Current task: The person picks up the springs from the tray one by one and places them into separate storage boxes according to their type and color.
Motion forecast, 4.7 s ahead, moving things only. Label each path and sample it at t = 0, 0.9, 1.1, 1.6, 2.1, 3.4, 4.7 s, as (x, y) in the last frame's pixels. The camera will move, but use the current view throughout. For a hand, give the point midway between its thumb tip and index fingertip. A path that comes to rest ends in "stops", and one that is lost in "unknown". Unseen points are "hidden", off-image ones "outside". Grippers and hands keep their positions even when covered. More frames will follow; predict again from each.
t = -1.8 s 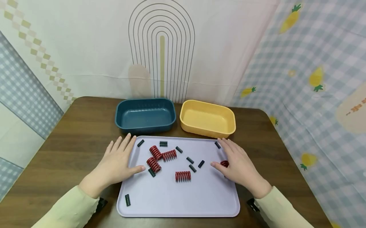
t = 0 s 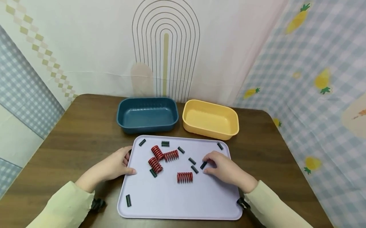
small dark green spring: (204, 165) (205, 160) (210, 140) (211, 122) (211, 124) hidden hidden
right hand: (205, 167) (208, 161) (212, 143) (213, 124) (214, 124) (223, 133) (222, 148)

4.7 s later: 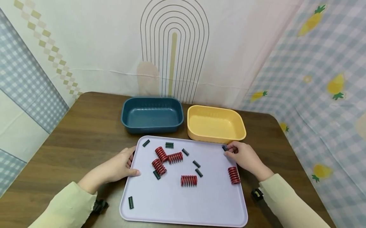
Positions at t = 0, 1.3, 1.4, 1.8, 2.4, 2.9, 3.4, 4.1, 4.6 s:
small dark green spring: (225, 149) (231, 155) (232, 154) (228, 136) (218, 128) (218, 130) (218, 129) (220, 133) (221, 135)
right hand: (227, 151) (234, 157) (235, 155) (232, 139) (220, 130) (220, 131) (221, 130) (221, 129) (206, 153)

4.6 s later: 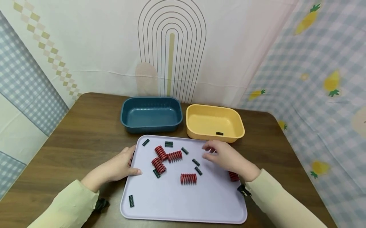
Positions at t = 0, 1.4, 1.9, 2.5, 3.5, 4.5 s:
small dark green spring: (196, 162) (193, 163) (193, 163) (201, 158) (221, 135) (225, 128)
right hand: (205, 152) (195, 165) (196, 164) (204, 159) (224, 137) (227, 129)

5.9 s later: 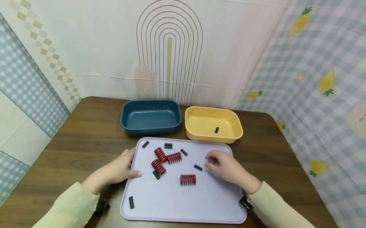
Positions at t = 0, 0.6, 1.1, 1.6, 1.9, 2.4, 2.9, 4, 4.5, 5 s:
small dark green spring: (198, 167) (198, 167) (198, 167) (198, 166) (197, 166) (202, 155) (214, 131) (219, 127) (214, 122) (214, 122)
right hand: (207, 162) (204, 169) (205, 169) (204, 169) (201, 168) (206, 158) (219, 134) (224, 130) stops

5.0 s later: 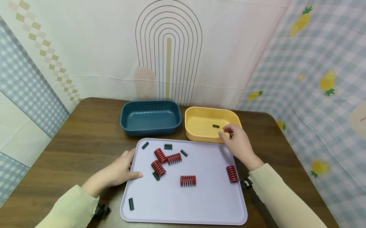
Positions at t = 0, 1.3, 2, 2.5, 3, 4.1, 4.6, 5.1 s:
large red spring: (188, 181) (188, 181) (188, 181) (187, 168) (179, 131) (170, 126) (164, 125) (167, 127)
right hand: (222, 131) (189, 179) (190, 183) (190, 168) (181, 135) (172, 127) (165, 123) (166, 126)

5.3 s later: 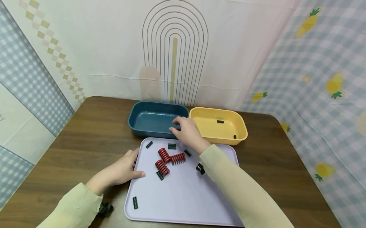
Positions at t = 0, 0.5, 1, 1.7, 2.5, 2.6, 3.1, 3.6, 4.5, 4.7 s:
large red spring: (178, 158) (178, 158) (178, 158) (178, 158) (178, 157) (178, 158) (182, 161) (182, 161) (185, 142) (186, 136)
right hand: (173, 126) (182, 138) (181, 151) (181, 157) (181, 158) (181, 159) (185, 162) (185, 163) (189, 143) (190, 139)

